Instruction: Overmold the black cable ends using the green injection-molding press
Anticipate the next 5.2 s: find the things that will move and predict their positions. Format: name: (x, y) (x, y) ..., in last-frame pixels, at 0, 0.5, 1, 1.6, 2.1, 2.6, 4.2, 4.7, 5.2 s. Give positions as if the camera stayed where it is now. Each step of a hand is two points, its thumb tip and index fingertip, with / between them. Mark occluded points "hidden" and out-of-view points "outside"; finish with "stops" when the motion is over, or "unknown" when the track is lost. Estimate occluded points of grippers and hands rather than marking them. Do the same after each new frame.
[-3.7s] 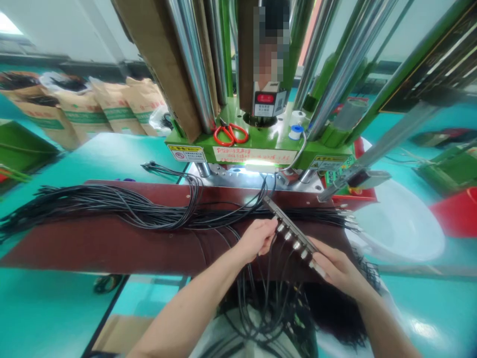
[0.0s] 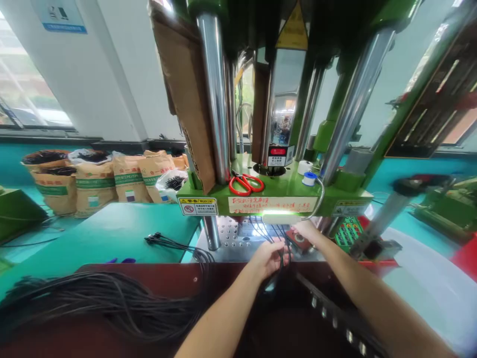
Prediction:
metal connector holder bar: hidden hidden hidden (276, 237) (285, 258) (285, 258) hidden hidden hidden
bunch of black cables: (282, 251) (282, 245) (294, 258) (278, 332) (208, 273) (176, 244) hidden hidden hidden
bunch of black cables: hidden hidden hidden hidden (317, 355) outside (288, 248) stops
left hand: (286, 243)/(285, 241) (286, 235)/(285, 231) (290, 239)/(298, 242) (294, 335)/(302, 348) unknown

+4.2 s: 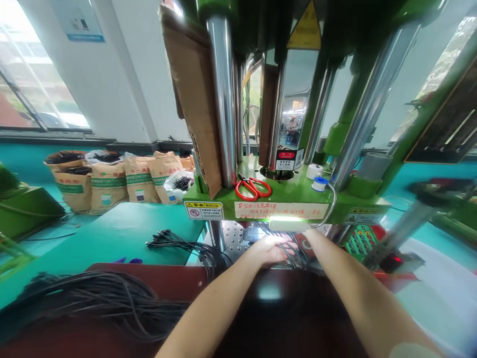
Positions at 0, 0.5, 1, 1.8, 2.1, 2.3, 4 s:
bunch of black cables: (295, 255) (296, 256) (294, 252) (285, 247) (284, 252) (281, 252) (287, 256)
left hand: (290, 238)/(293, 240) (285, 237)/(289, 239) (274, 227)/(277, 231) (258, 230)/(260, 226) (267, 232)/(266, 227) unknown

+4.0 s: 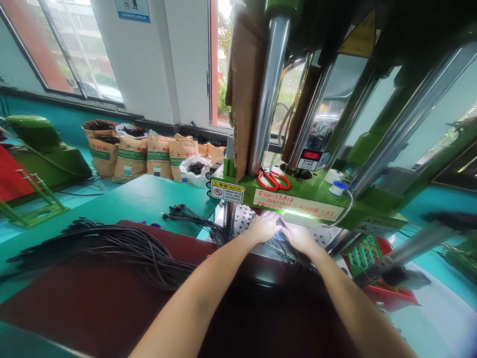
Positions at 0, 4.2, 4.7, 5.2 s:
bunch of black cables: (289, 253) (304, 277) stops
right hand: (284, 228)/(281, 222) outside outside outside

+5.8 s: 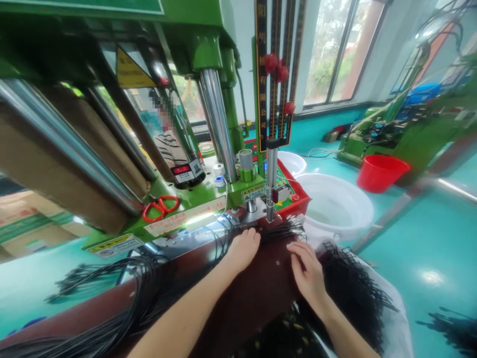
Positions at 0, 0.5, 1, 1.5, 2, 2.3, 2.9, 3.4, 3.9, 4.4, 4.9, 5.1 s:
bunch of black cables: hidden (261, 225) (257, 221) (267, 234) (269, 245) (272, 242) (278, 243) (277, 239) (277, 318) (272, 312) (262, 302) (250, 289)
left hand: (254, 241)/(256, 241) (252, 234)/(251, 234) (251, 230)/(247, 237) (261, 241)/(261, 251) (255, 249)/(257, 249) (260, 249)/(260, 243) (264, 249)/(262, 244) (260, 241)/(262, 242) outside/(289, 343) (282, 277)/(289, 295) (268, 257)/(276, 269) (249, 248)/(255, 256)
right hand: (294, 255)/(287, 249) (294, 255)/(287, 251) (286, 259)/(276, 255) (281, 229)/(276, 217) (288, 235)/(282, 234) (291, 234)/(290, 231) (302, 234)/(303, 232) (301, 234)/(301, 232) (271, 311)/(255, 307) (263, 260)/(247, 251) (253, 253)/(239, 245) (249, 228)/(241, 223)

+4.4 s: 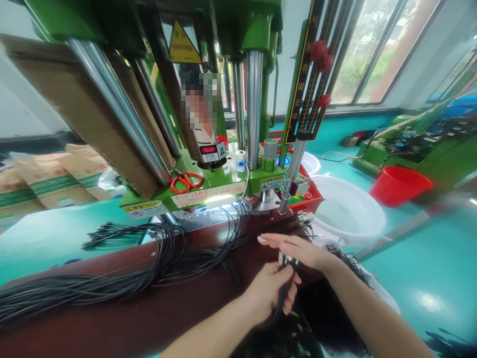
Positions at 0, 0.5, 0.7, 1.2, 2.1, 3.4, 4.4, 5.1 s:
metal connector holder bar: hidden hidden hidden (263, 223) (276, 226) (273, 229) (267, 233) (267, 235)
bunch of black cables: (283, 290) (273, 281) (261, 268) (258, 269) (267, 275) (266, 277) (264, 280) (262, 281)
left hand: (295, 263)/(298, 280) (282, 243)/(287, 256) (264, 232)/(267, 241) (267, 233)/(265, 242) (285, 249)/(279, 255) (278, 243)/(273, 248) (275, 243)/(267, 252) (262, 234)/(261, 245)
right hand: (280, 244)/(264, 234) (269, 237)/(255, 228) (263, 216)/(256, 209) (275, 232)/(272, 234) (288, 240)/(281, 234) (284, 244)/(280, 234) (283, 249)/(276, 239) (284, 247)/(277, 240)

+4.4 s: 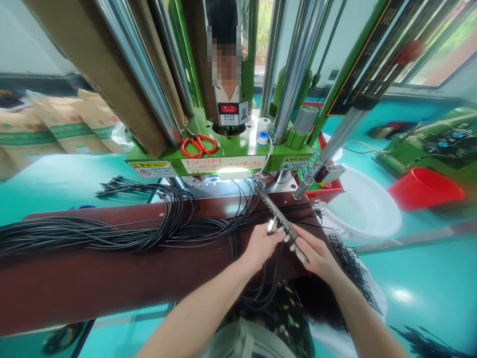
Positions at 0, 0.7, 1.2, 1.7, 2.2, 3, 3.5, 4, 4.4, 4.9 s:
metal connector holder bar: (280, 218) (281, 219) (280, 221) (281, 221) (281, 223) (278, 226) stops
left hand: (289, 230)/(278, 237) (277, 219)/(272, 228) (276, 220)/(271, 231) (266, 213)/(264, 232) (272, 219)/(261, 237) (269, 219)/(259, 237) (262, 217)/(259, 232) (254, 216)/(250, 225) (259, 219)/(252, 229) (258, 219)/(251, 229)

